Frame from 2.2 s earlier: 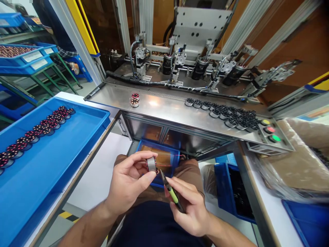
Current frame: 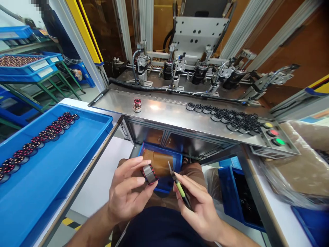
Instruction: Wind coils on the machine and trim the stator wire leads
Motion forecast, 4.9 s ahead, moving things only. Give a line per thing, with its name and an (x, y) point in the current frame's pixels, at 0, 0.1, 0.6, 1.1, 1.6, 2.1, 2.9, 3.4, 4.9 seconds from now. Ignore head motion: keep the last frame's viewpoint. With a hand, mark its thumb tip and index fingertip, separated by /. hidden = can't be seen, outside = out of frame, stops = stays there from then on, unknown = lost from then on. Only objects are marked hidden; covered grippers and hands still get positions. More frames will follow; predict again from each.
stator with red windings: (150, 174) (150, 173) (154, 176) (155, 179) (154, 178) (155, 179) (148, 175) (121, 171) (41, 153)
green and black wire cutters: (178, 185) (180, 185) (187, 206) (180, 205) (180, 203) (179, 201) (188, 192) (175, 186) (161, 106)
left hand: (149, 183)/(145, 180) (149, 181)/(139, 174) (149, 182)/(157, 180) (149, 185)/(151, 178) (147, 186)/(150, 178) (146, 186)/(149, 177) (148, 184)/(141, 168) (110, 181)/(118, 150) (43, 145)/(40, 143)
right hand: (180, 199)/(173, 175) (182, 200)/(175, 176) (199, 231)/(184, 193) (197, 240)/(184, 195) (192, 236)/(175, 192) (185, 225)/(166, 192) (188, 215)/(179, 182) (180, 207)/(170, 180) (163, 111)/(163, 102)

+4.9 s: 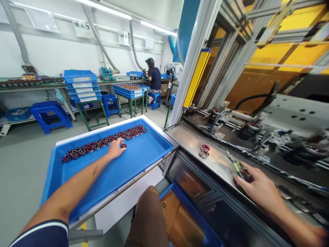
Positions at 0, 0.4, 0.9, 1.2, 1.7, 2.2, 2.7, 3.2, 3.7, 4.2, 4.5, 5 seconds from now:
green and black wire cutters: (238, 167) (234, 167) (232, 167) (232, 167) (230, 167) (232, 166) (236, 169) (243, 174) stops
stator with copper windings: (204, 153) (204, 153) (204, 153) (204, 153) (204, 153) (204, 153) (208, 155) (245, 245) outside outside outside outside
left hand: (128, 141)/(126, 138) (133, 144)/(131, 140) (138, 148)/(136, 141) (142, 145)/(140, 138) (146, 141)/(146, 137) (194, 147)/(196, 142) (213, 163)/(212, 145) outside/(249, 226) outside outside outside outside
right hand: (239, 173)/(240, 163) (232, 173)/(237, 166) unknown

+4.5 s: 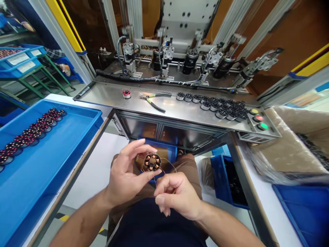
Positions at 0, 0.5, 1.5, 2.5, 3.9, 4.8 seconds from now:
stator with copper windings: (152, 163) (158, 176) (155, 172) (155, 177) (149, 175) (148, 179)
left hand: (156, 172)/(143, 142) (164, 188)/(154, 152) (156, 184)/(151, 156) (157, 184)/(156, 168) (156, 184)/(151, 165) (151, 188)/(155, 170)
right hand: (158, 201)/(158, 194) (169, 179)/(174, 188) (169, 172)/(171, 179) (164, 174)/(165, 178) (164, 177)/(165, 179) (165, 183)/(161, 181)

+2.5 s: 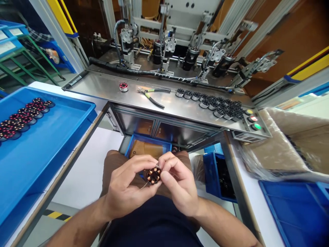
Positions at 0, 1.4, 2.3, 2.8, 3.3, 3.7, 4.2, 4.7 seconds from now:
stator with copper windings: (153, 175) (148, 173) (146, 179) (147, 178) (153, 183) (154, 185) (153, 176) (158, 171)
left hand: (155, 182)/(155, 166) (154, 183)/(151, 164) (149, 187)/(156, 169) (153, 191)/(158, 169) (161, 202)/(165, 181) (166, 204)/(158, 172) (166, 192)/(152, 171) (148, 175)/(160, 164)
right hand: (164, 172)/(165, 176) (163, 175)/(164, 177) (165, 182)/(162, 181) (167, 199)/(165, 180) (160, 202)/(157, 198) (172, 195)/(168, 193) (169, 178)/(164, 182) (173, 174)/(167, 176)

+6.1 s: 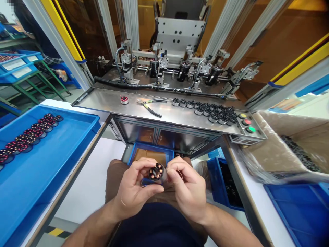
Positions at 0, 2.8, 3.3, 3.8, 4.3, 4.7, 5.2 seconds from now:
stator with copper windings: (157, 173) (129, 188) (143, 171) (150, 183) (153, 181) (152, 169) (150, 164)
left hand: (161, 191)/(155, 166) (121, 209)/(124, 180) (140, 181)/(148, 168) (144, 169)/(164, 193) (149, 199)/(146, 171) (153, 181)/(149, 164) (150, 176)/(146, 160)

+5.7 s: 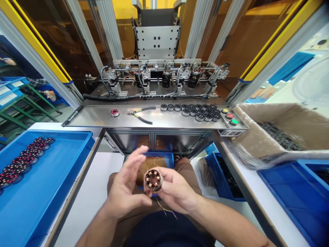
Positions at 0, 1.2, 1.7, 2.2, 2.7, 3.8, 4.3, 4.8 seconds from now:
green and black wire cutters: (139, 113) (139, 113) (139, 113) (139, 113) (139, 113) (138, 117) (144, 120) (144, 119)
stator with copper windings: (153, 180) (149, 182) (148, 195) (149, 204) (139, 195) (102, 178) (111, 178) (105, 184)
left hand: (149, 201)/(141, 162) (149, 191)/(152, 174) (143, 201)/(153, 183) (147, 212)/(154, 197) (139, 204)/(143, 188) (100, 179)/(102, 172) (109, 179)/(112, 167) (108, 191)/(107, 173)
right hand: (160, 189)/(148, 180) (173, 173)/(173, 177) (158, 194)/(164, 195) (171, 188)/(167, 190) (150, 193)/(152, 195) (139, 124)/(138, 113) (144, 119)/(146, 117) (144, 123)/(145, 119)

